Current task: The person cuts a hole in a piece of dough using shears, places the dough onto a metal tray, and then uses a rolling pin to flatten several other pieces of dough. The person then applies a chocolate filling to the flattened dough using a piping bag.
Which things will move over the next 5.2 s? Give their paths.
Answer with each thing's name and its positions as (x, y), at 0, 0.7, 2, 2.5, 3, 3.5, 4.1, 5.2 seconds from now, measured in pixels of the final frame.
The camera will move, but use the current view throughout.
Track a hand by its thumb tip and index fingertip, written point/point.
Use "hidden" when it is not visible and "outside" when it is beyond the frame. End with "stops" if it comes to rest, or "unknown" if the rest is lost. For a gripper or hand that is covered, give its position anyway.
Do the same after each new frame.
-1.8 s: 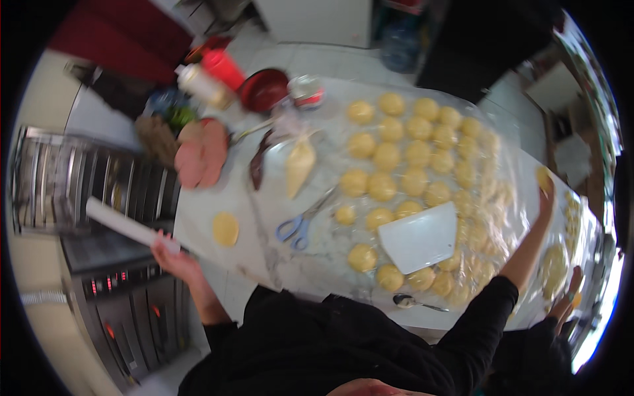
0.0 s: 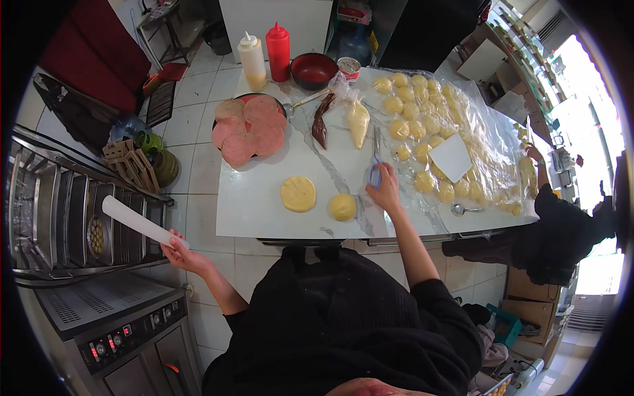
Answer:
white rolling pin: (144, 224) (246, 177) (349, 217) (330, 213) (229, 205) (169, 221) (177, 196) (333, 157)
blue-handled scissors: (376, 163) (375, 134) stops
yellow dough piece: (343, 207) (346, 206) (347, 202) (348, 197) (343, 200) (385, 160) (363, 184) (365, 182)
left hand: (169, 240)/(165, 232) (241, 208)/(231, 201) (330, 225)/(331, 200) (298, 209)/(303, 203) (226, 218)/(218, 214) (206, 223)/(194, 220) (215, 202)/(204, 196) (355, 175)/(350, 165)
right hand: (370, 189)/(377, 167) (354, 218)/(347, 195) (368, 235)/(370, 215) (374, 198)/(376, 191) (349, 199)/(354, 194) (382, 184)/(383, 173) (364, 182)/(384, 160) (485, 124)/(484, 121)

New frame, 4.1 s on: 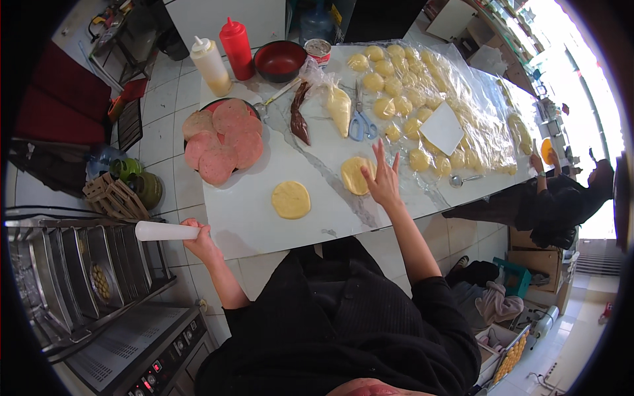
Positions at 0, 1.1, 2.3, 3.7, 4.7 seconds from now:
white rolling pin: (166, 232) (324, 160) (259, 190) (348, 219) (186, 298)
yellow dough piece: hidden (467, 93) (351, 214) (345, 208) (351, 218)
left hand: (207, 228)/(195, 225) (349, 171)/(343, 162) (268, 220)/(269, 217) (336, 211)/(326, 187) (213, 308)/(202, 314)
right hand: (359, 173)/(376, 146) (472, 88)/(470, 84) (355, 225)/(347, 200) (363, 220)/(373, 192) (357, 207)/(349, 204)

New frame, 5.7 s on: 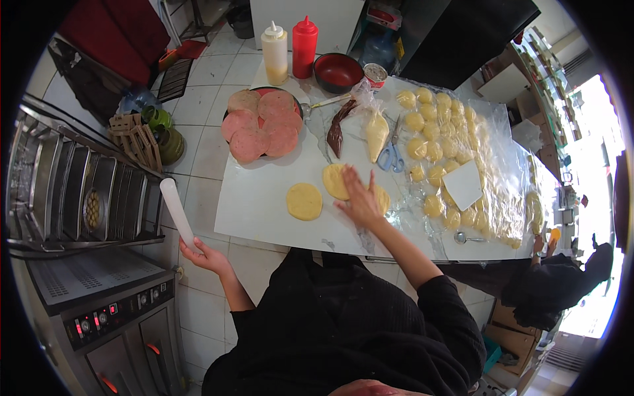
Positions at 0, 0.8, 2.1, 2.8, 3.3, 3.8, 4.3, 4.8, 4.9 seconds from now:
white rolling pin: (179, 216) (235, 159) (289, 162) (316, 209) (354, 248) (355, 224) (347, 252) (181, 269) (179, 290)
yellow dough piece: hidden hidden (529, 171) (350, 243) (351, 238) (351, 229) (351, 229) (349, 241) (351, 245)
left hand: (193, 239)/(180, 238) (257, 191)/(240, 183) (319, 204)/(306, 193) (297, 229)/(286, 219) (345, 249)/(341, 224) (342, 187)/(336, 163) (329, 259)/(327, 246) (216, 288)/(204, 283) (214, 304)/(203, 296)
right hand: (335, 205)/(347, 173) (426, 167)/(437, 140) (531, 179)/(531, 174) (354, 259)/(352, 229) (368, 253)/(383, 226) (376, 200)/(395, 180) (405, 223)/(403, 207) (353, 236)/(345, 229) (360, 240)/(352, 235)

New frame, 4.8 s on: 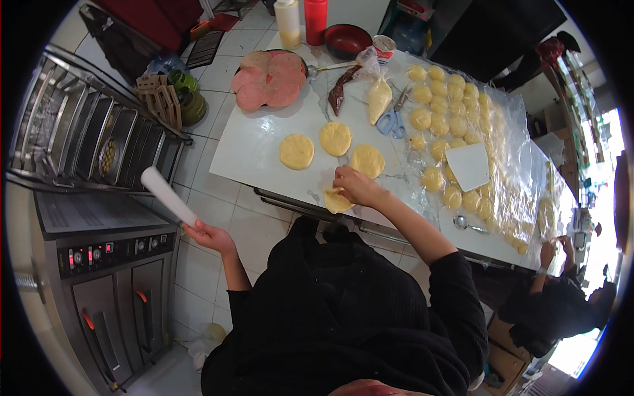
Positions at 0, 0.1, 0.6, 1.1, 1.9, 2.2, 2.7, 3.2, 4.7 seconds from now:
white rolling pin: (169, 198) (163, 218) (158, 241) (173, 211) (196, 221) (197, 250) (206, 202) (256, 150) (257, 140)
yellow dough piece: (338, 200) (338, 203) (323, 174) (323, 179) (324, 180) (321, 183) (323, 180) stops
left hand: (197, 222)/(189, 216) (192, 237)/(185, 229) (189, 258)/(185, 250) (201, 237)/(196, 229) (220, 249)/(212, 241) (225, 271)/(217, 262) (226, 232)/(221, 224) (240, 171)/(234, 161) (344, 99)/(349, 94)
right hand: (342, 195)/(334, 186) (347, 199)/(340, 193) (349, 189)/(333, 181) (324, 190)/(328, 160) (322, 215)/(323, 179) (318, 184)/(322, 155) (313, 216)/(312, 187) (333, 98)/(352, 88) (320, 120)/(330, 103)

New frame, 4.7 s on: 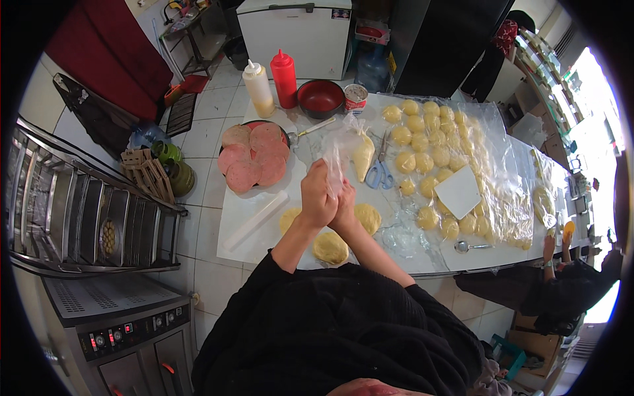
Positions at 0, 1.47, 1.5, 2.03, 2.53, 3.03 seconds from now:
chocolate piping bag: (335, 173) (361, 180) (358, 180) (358, 182) (361, 181) (345, 183)
left hand: (334, 178)/(337, 171) (223, 234)/(220, 229) (214, 241)/(211, 237) (256, 306)/(259, 305) (259, 284)/(259, 283) (273, 291)/(274, 289)
right hand: (314, 198)/(320, 180) (355, 175)/(352, 193) (352, 176)/(351, 194) (349, 177)/(350, 195) (353, 179)/(354, 197) (334, 184)/(336, 198)

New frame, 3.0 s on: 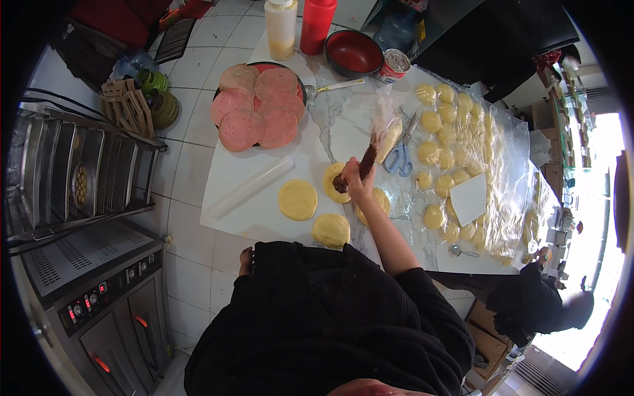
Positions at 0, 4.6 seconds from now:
chocolate piping bag: (366, 164) (372, 226)
right hand: (351, 160)/(348, 176) (341, 220)/(344, 233)

